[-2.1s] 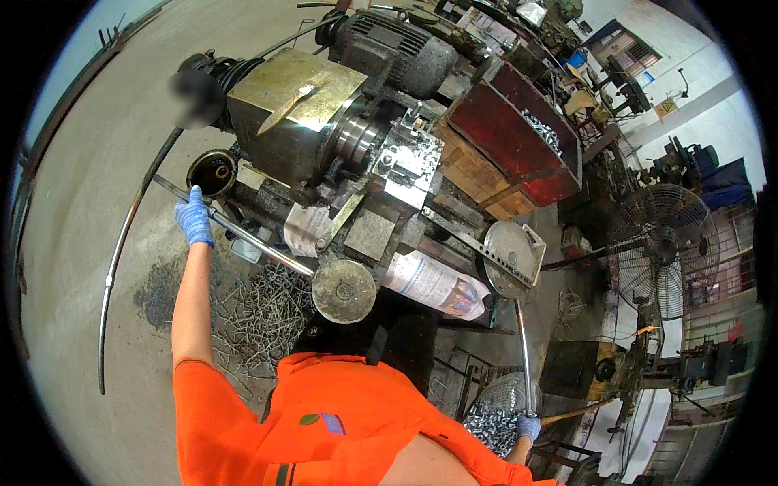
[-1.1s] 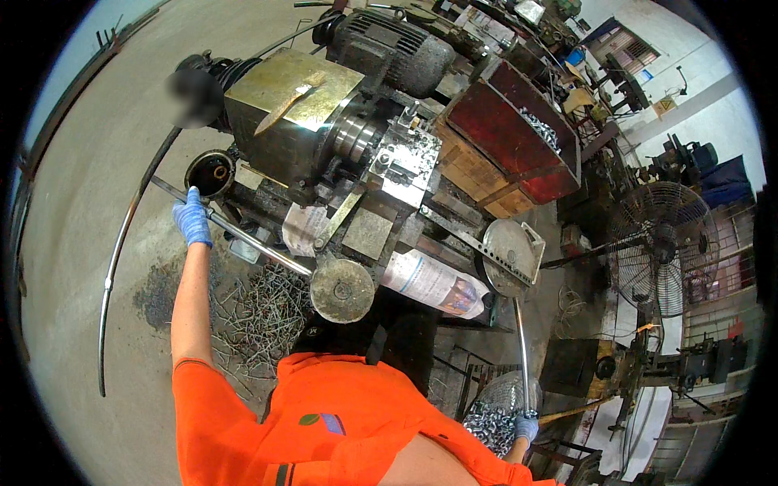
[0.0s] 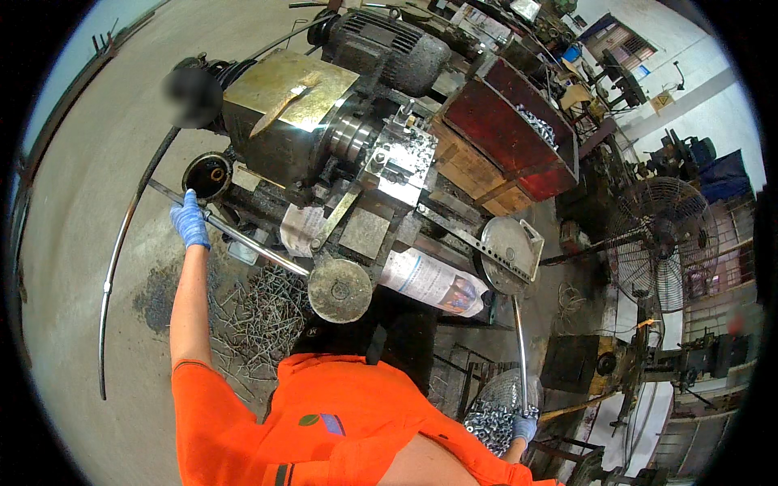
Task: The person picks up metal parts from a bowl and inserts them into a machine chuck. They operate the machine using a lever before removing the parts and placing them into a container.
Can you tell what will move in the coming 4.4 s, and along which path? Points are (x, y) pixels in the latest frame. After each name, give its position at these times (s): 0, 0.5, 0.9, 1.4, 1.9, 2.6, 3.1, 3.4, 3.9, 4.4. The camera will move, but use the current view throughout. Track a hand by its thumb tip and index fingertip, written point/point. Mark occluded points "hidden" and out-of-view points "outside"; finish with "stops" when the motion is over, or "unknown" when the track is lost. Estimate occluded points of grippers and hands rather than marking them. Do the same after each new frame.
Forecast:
steel carriage feed lever: (521, 356) (522, 357) (521, 358) (520, 359) (518, 357) (545, 337) (557, 285) stops
left hand: (191, 188)/(194, 198) (190, 189)/(193, 196) (192, 186)/(195, 197) (191, 188)/(193, 197) (189, 189)/(192, 197) (189, 193)/(196, 201) (186, 206)/(194, 212) (235, 243)/(227, 240) (244, 250)/(237, 245) (105, 233)/(100, 225)
right hand: (519, 414)/(530, 414) (516, 417)/(530, 416) (516, 419)/(528, 417) (512, 419)/(528, 418) (510, 418)/(523, 421) (545, 339)/(555, 338) (534, 291)/(554, 282) (521, 323)/(529, 323) (489, 237)/(494, 248) (380, 125)/(386, 140)

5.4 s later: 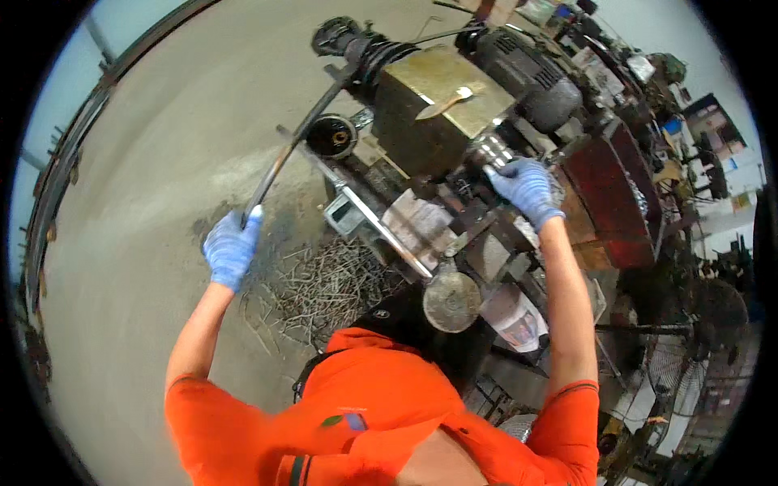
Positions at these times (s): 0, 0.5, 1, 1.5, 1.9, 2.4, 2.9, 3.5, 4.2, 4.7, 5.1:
long chuck clamping lever: (255, 204) (269, 170) (272, 155) hidden hidden hidden hidden hidden hidden hidden (308, 200)
small shiny metal part: hidden hidden hidden hidden hidden hidden hidden (557, 315) (546, 299) (523, 292) (516, 291)
left hand: (257, 211)/(242, 228) (304, 148)/(287, 150) (291, 150)/(275, 147) (292, 138)/(281, 152) (285, 130)/(278, 145) (285, 134)/(274, 148) (334, 143)/(321, 146) (536, 273)/(514, 276) (528, 274)/(514, 283) (515, 277)/(500, 278) (509, 281)/(497, 271)
right hand: (487, 172)/(503, 175) (506, 175)/(519, 177) (618, 183)/(631, 177) (553, 337)/(555, 339) (520, 427)/(515, 434) (511, 440)/(510, 448) (526, 437)/(520, 444) (528, 321)/(529, 319) (500, 312)/(510, 310) (495, 303)/(508, 310) (489, 307)/(498, 301)

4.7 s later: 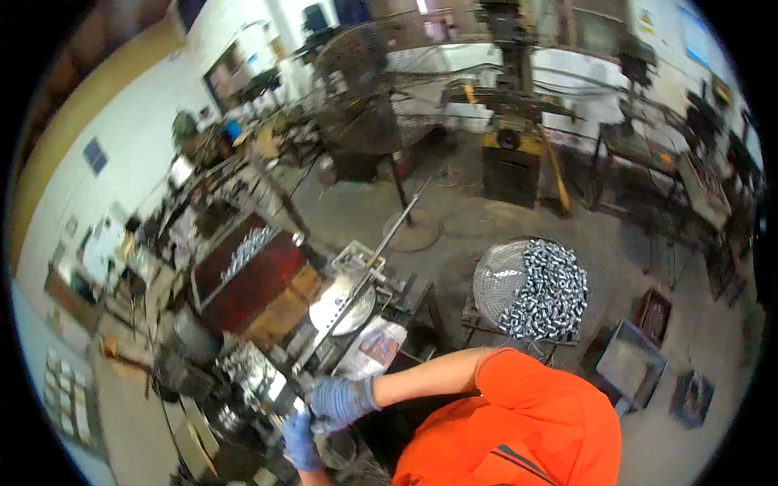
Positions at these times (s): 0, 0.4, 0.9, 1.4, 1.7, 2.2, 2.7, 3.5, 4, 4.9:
wooden-handled brush: (206, 445) (206, 445) (206, 445) (206, 445) (206, 445) (206, 445) (206, 445) (248, 417) (218, 440) (207, 438)
small shiny metal part: (305, 411) (313, 413) (250, 401) (250, 398) (249, 400) (249, 397) (246, 401) (240, 405) stops
left hand: (303, 409)/(313, 412) (306, 415)/(309, 414) outside outside outside outside outside (253, 416)/(249, 414) (226, 442)/(219, 438) outside
right hand: (318, 429)/(329, 410) (321, 434)/(323, 421) (256, 415)/(259, 396) (255, 413)/(258, 398) (254, 417)/(253, 401) (254, 415)/(255, 396) (248, 413)/(244, 403) (410, 351)/(407, 347) (402, 341)/(399, 336) (407, 241)/(403, 224)

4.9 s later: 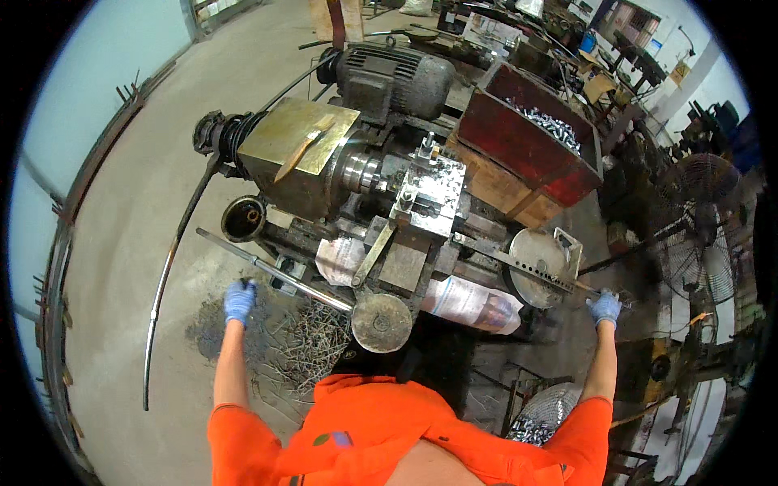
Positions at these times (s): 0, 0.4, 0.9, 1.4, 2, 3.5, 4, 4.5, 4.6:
steel carriage feed lever: (605, 295) (598, 341) (582, 355) (575, 365) (575, 367) (571, 369) stops
left hand: (252, 280)/(250, 282) (279, 276)/(275, 271) (232, 260)/(230, 264) (234, 227)/(234, 241) stops
right hand: (590, 301)/(604, 292) (580, 330)/(592, 327) (594, 389)/(601, 393) (579, 421)/(584, 424) (575, 422)/(581, 427) (569, 426)/(576, 431) stops

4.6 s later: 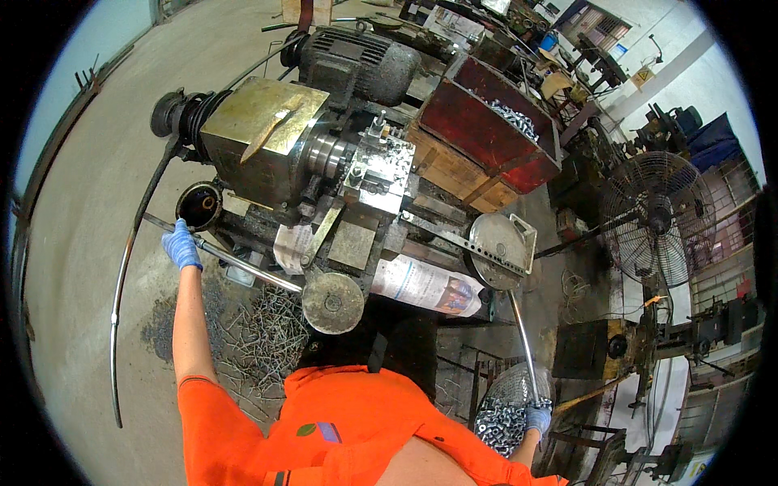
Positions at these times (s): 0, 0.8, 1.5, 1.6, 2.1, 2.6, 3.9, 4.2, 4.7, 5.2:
steel carriage feed lever: (528, 350) (526, 349) (525, 350) (525, 350) (524, 355) (528, 361) (551, 291) stops
left hand: (180, 218)/(183, 227) (179, 219)/(183, 225) (180, 217)/(182, 228) (180, 217)/(182, 228) (179, 216)/(183, 227) (177, 219)/(180, 227) (241, 271)/(234, 269) (239, 273)/(233, 269) (131, 258)/(125, 247) (125, 270)/(118, 272)
right hand: (529, 407)/(543, 409) (531, 407)/(541, 404) (527, 408)/(537, 414) (526, 409)/(537, 413) (525, 412)/(535, 416) (519, 381)/(531, 380) (502, 334)/(510, 335) (515, 306)/(519, 306) (388, 158)/(399, 169) (348, 150)/(361, 154)

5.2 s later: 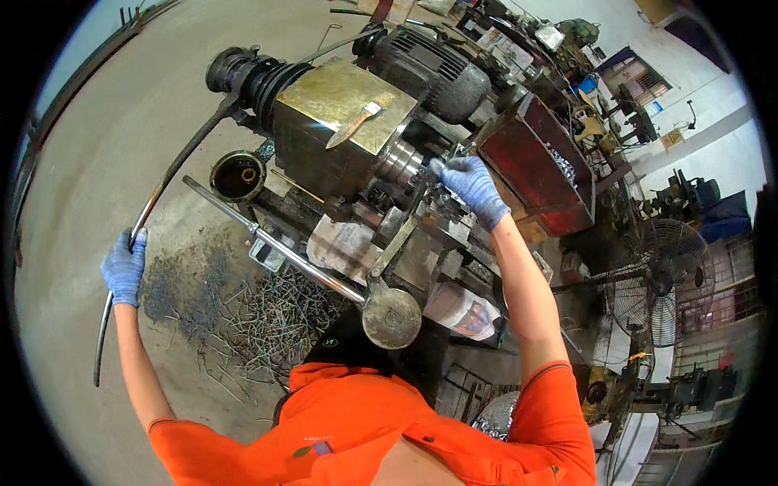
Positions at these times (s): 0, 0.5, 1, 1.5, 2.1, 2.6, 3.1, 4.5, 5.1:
long chuck clamping lever: (136, 231) (130, 218) (147, 235) (167, 241) (182, 241) (175, 256) stops
small shiny metal part: (429, 173) (460, 161) (426, 179) (415, 171) (425, 178) (441, 273) (466, 285) (496, 260) hidden
left hand: (141, 233)/(131, 233) (132, 223)/(123, 229) (148, 241)/(139, 248) (175, 257)/(163, 263) (194, 258)/(175, 251) (436, 260)/(424, 269) (444, 270)/(455, 278) (410, 268)/(412, 278) (327, 142)/(311, 108)
right hand: (429, 166)/(434, 171) (454, 164)/(451, 173) (424, 180)/(429, 176) (393, 177)/(414, 178) (412, 180)/(427, 185) (425, 311)/(433, 286) (447, 321)/(452, 304) (479, 282)/(485, 272) (514, 237)/(525, 224)

